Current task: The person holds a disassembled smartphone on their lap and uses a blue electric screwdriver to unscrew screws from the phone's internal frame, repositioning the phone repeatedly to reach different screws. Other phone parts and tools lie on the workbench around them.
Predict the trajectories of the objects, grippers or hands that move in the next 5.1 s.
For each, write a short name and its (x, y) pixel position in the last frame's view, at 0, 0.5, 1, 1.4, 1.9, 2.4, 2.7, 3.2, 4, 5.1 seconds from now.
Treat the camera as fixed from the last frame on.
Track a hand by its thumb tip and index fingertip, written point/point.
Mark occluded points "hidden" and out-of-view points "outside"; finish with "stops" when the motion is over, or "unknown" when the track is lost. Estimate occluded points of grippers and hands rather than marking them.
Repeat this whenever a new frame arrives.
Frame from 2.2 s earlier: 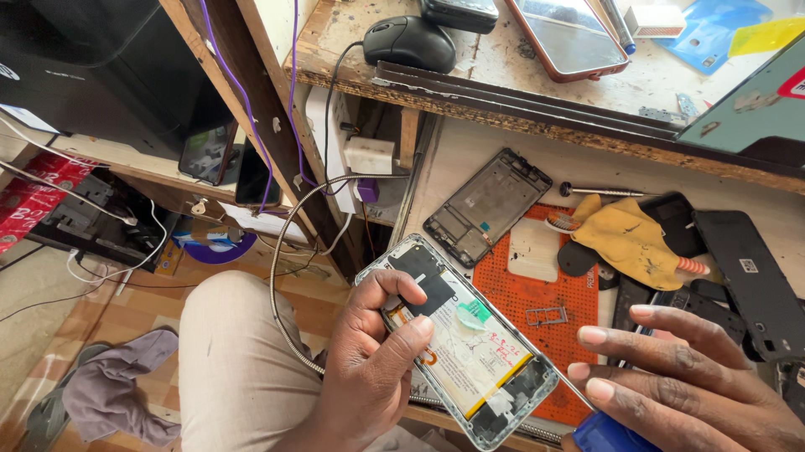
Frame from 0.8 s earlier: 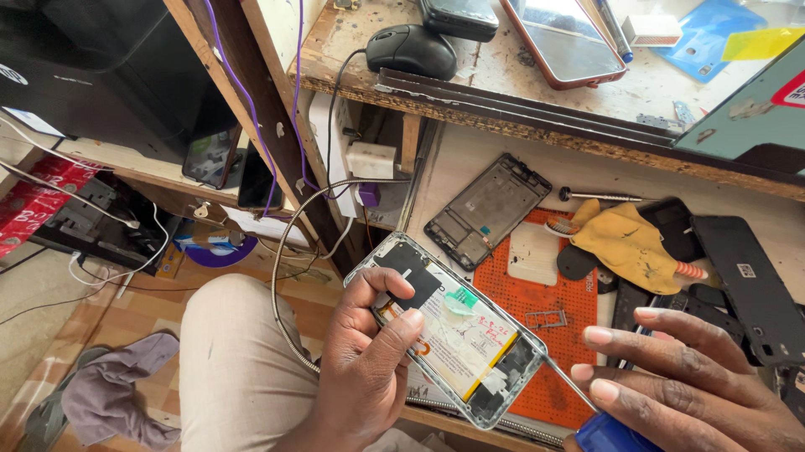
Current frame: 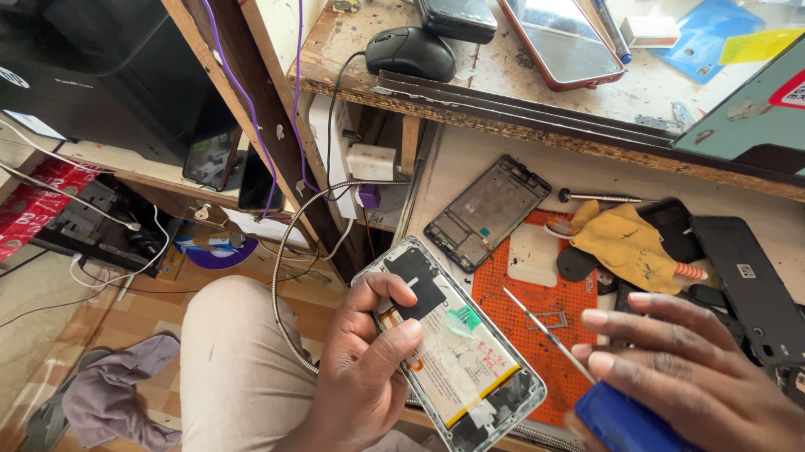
opened smartphone with exposed battery: (449, 345) (434, 312) (426, 305) (436, 319) (457, 344) (470, 358) (470, 361) (467, 370) (466, 373) (467, 402)
blue electric screwdriver: (625, 421) (620, 438) (610, 431) (611, 438) (588, 443) (586, 444) (586, 444) (600, 441) (604, 442) (602, 435)
left hand: (412, 328)/(406, 296) (407, 306)/(398, 285) (403, 304)/(393, 277) (408, 311)/(398, 287) (428, 335)/(420, 307) (439, 354)/(437, 328) (441, 358)/(439, 337) (446, 365)/(441, 344) (440, 368)/(437, 346) (442, 393)/(454, 358)
right hand: (600, 429)/(599, 360) (627, 434)/(622, 395) (611, 425)/(604, 376) (609, 417)/(598, 405) (606, 430)/(582, 410) (598, 434)/(576, 412) (604, 426)/(576, 412) (609, 427)/(588, 408) (604, 417)/(590, 402) (595, 433)/(585, 387)

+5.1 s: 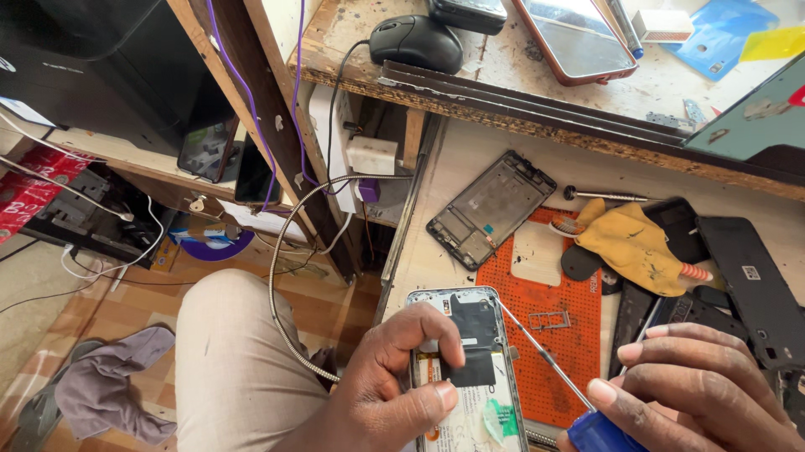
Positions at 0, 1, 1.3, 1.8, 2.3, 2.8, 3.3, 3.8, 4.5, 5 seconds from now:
opened smartphone with exposed battery: (469, 402) (498, 406) (509, 342) (506, 369) (515, 384) (518, 397) (518, 397) (517, 399) stops
blue electric screwdriver: (602, 436) (685, 366) (727, 336) (748, 357) (730, 354) (729, 339) stops
left hand: (444, 393)/(456, 357) (504, 431)/(511, 300) (459, 379)/(472, 281) (460, 359)/(484, 315) (464, 373)/(493, 327) (463, 383)/(497, 341) (459, 386)/(493, 342) stops
right hand: (595, 433)/(587, 387) (568, 352)/(570, 284) (609, 303)/(621, 251) (691, 381)/(667, 308) (664, 373)/(641, 314) (691, 365)/(648, 305) (688, 371)/(644, 312) (693, 368)/(647, 309) (690, 372)/(645, 313) (699, 368)/(646, 311)

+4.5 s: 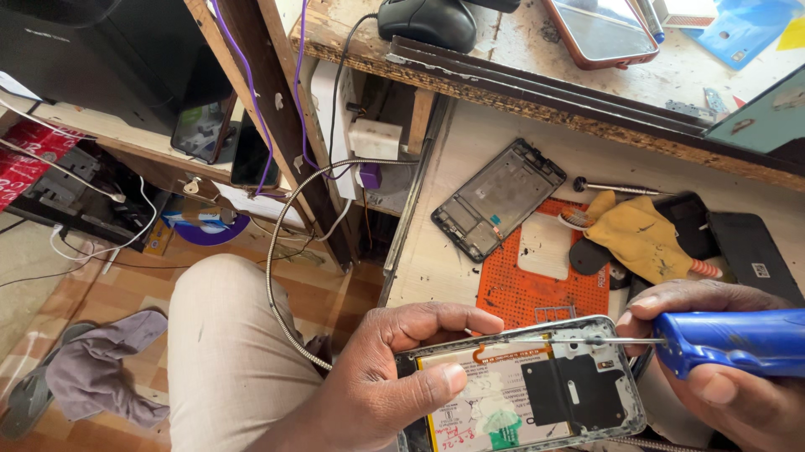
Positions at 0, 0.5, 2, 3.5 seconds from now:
blue electric screwdriver: (731, 343) (735, 339) (760, 332) (756, 333)
right hand: (694, 369)/(648, 309) (703, 366)/(649, 306) (734, 355)/(664, 298) (730, 363)/(659, 297)

